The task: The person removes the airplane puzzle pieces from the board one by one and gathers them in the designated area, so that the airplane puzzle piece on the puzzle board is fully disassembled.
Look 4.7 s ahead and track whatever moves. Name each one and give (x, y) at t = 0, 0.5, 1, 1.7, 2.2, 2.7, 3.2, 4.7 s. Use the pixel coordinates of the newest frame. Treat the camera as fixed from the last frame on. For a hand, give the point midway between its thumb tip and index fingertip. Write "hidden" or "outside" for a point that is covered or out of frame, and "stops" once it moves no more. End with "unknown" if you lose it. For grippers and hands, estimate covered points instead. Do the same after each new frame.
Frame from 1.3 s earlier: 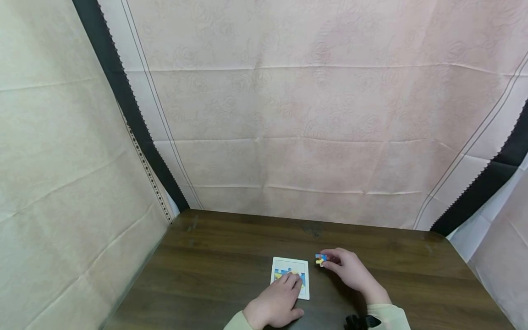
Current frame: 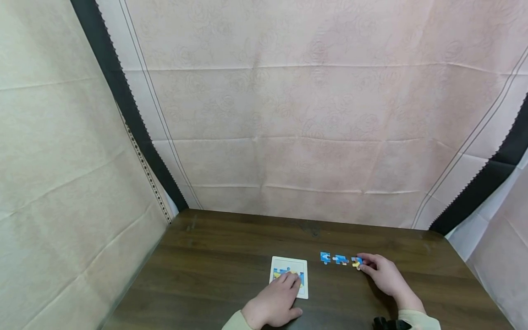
right hand: (357, 261) (357, 260) (355, 261) (355, 261) (355, 262) (356, 261) (304, 270) (290, 268)

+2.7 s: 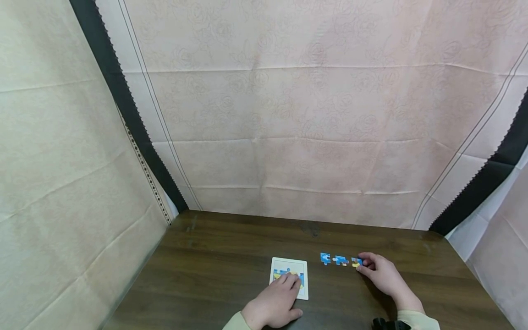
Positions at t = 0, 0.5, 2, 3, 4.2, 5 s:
left hand: (300, 296) (300, 297) (288, 306) stops
right hand: (356, 261) (304, 271) (290, 268) (280, 270) (277, 271) (283, 263)

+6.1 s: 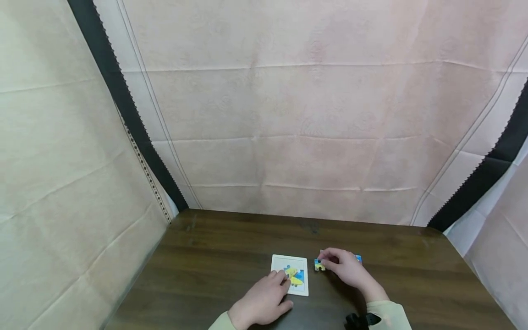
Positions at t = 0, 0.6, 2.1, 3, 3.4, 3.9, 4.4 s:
yellow and blue edge puzzle piece: (319, 265) (324, 267) (327, 270) (326, 269) (326, 270) (329, 269) (331, 269)
right hand: (319, 261) (325, 266) (328, 272) (328, 273) (327, 271) (304, 262) (289, 270)

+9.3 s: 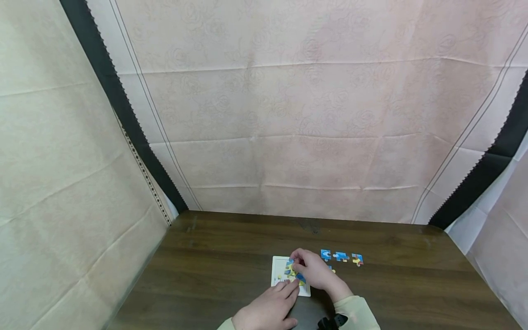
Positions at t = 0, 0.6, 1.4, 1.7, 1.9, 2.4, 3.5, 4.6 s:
mostly yellow interior puzzle piece: (291, 267) (292, 267) (333, 266) (342, 270) stops
right hand: (289, 263) (290, 264) (332, 260) (341, 265) (342, 266) (342, 269) (342, 273) (337, 268)

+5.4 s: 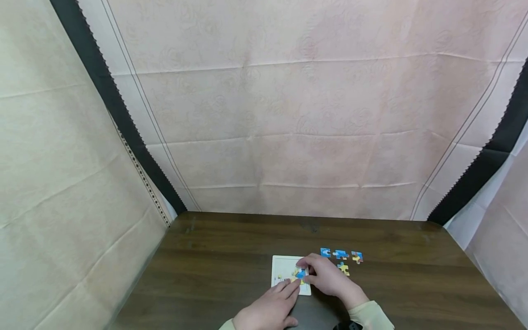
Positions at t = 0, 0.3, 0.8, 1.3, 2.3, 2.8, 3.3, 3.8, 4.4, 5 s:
blue edge puzzle piece with yellow patch: (300, 274) (299, 274) (300, 273) (299, 273) (300, 273) (298, 274) (298, 274) (298, 274) (299, 274) (318, 268)
right hand: (298, 274) (298, 275) (298, 275) (298, 275) (299, 275) (297, 273) (297, 272) (297, 273) (297, 271) (316, 264)

